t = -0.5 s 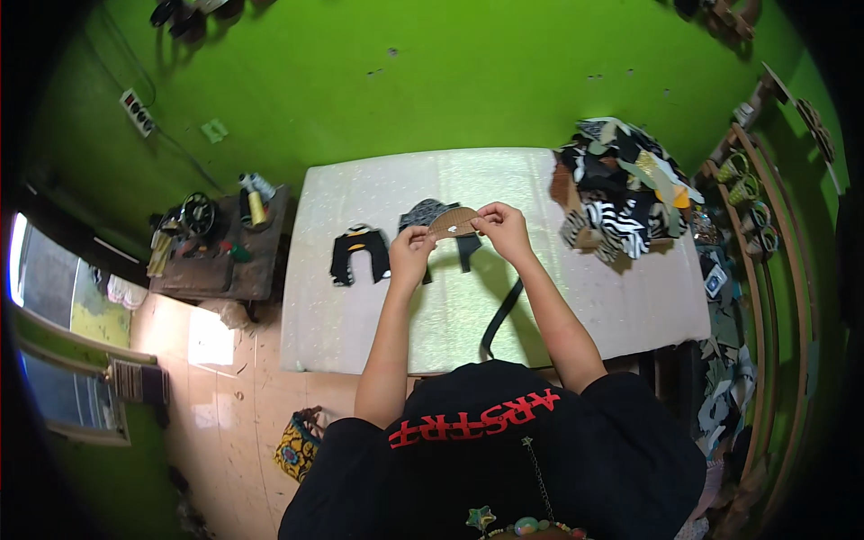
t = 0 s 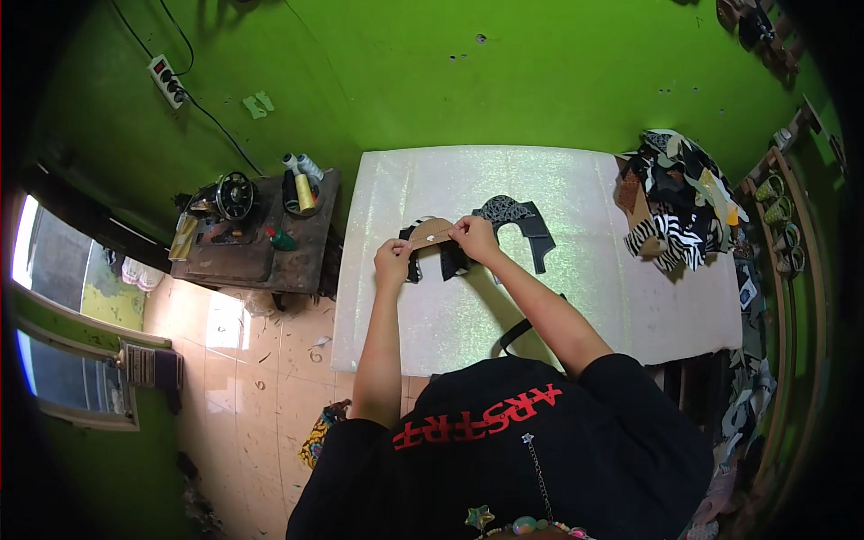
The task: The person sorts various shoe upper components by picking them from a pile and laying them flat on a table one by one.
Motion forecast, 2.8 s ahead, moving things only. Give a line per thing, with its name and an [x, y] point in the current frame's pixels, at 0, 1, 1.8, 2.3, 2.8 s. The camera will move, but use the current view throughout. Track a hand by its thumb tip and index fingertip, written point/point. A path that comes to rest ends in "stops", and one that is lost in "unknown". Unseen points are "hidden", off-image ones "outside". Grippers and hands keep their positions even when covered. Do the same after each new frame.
left hand: [410, 245]/[407, 245] [406, 242]/[403, 240] [437, 260]/[428, 238] [528, 255]/[526, 238] [631, 249]/[634, 233]
right hand: [450, 232]/[457, 231] [444, 235]/[453, 235] [477, 248]/[476, 238] [582, 237]/[581, 228] [685, 233]/[688, 226]

